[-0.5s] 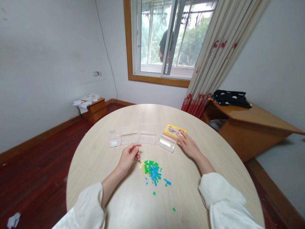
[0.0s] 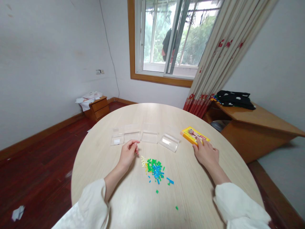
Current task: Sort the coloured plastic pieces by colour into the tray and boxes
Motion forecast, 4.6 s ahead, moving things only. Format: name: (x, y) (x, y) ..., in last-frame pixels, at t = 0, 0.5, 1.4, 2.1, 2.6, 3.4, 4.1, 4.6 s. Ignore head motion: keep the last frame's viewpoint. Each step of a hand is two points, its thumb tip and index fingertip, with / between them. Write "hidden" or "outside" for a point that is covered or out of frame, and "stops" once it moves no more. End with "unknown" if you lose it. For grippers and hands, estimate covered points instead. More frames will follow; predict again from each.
yellow plastic hinged case: (195, 136) (199, 142) (164, 149) (167, 149) (170, 154) (175, 149) (204, 150) (196, 148)
left hand: (138, 143)/(139, 143) (154, 162)/(157, 156) (155, 161)/(156, 151) (149, 157)/(149, 151) (144, 157)/(146, 152) (151, 157)/(150, 154) (139, 142)/(138, 145) (128, 143)/(127, 134)
right hand: (195, 144)/(198, 138) (195, 146)/(204, 143) (163, 160)/(169, 143) (182, 167)/(173, 151) (198, 165)/(186, 162) (204, 152)/(195, 141) (213, 145)/(212, 146) (207, 142)/(216, 138)

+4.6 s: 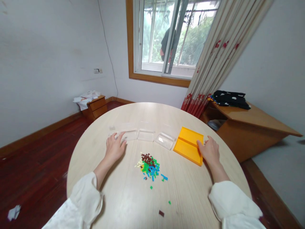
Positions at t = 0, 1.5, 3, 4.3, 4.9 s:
yellow plastic hinged case: (190, 146) (185, 137) stops
pile of small coloured plastic pieces: (149, 166) (149, 166) (156, 165) (151, 164) (151, 164)
left hand: (124, 140)/(123, 132) (132, 140)/(134, 135) (161, 171)/(160, 154) (139, 164)/(133, 153) (142, 141)/(138, 146)
right hand: (200, 140)/(209, 136) (158, 216)/(152, 182) (171, 162)/(170, 149) (170, 174)/(171, 160) (163, 142)/(162, 143)

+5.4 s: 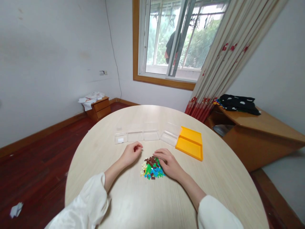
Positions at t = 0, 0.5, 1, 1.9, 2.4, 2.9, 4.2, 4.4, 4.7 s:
pile of small coloured plastic pieces: (152, 168) (151, 169) (150, 170) (153, 170) (155, 173) (158, 173) (161, 179) (161, 182) (157, 182)
left hand: (142, 149)/(142, 150) (143, 160)/(148, 161) (144, 160)/(146, 162) (151, 184)/(155, 163) (154, 163)/(157, 155) (157, 175)/(159, 159) (168, 193)/(167, 171) (168, 199)/(167, 174) (154, 160)/(155, 164)
right hand: (160, 159)/(152, 157) (158, 161)/(151, 157) (152, 167)/(148, 165) (154, 181)/(150, 161) (167, 163)/(159, 162) (176, 166)/(170, 167) (167, 162)/(163, 162) stops

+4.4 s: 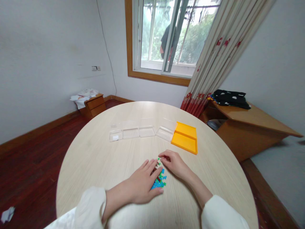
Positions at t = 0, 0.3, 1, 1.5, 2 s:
left hand: (164, 194)/(163, 169) (149, 156)/(150, 160) (149, 168)/(150, 170) (141, 153)/(142, 155) (144, 155)/(145, 156)
right hand: (162, 159)/(158, 158) (162, 159)/(158, 160) (156, 172)/(154, 172) (162, 162)/(157, 160) (160, 158)/(158, 160)

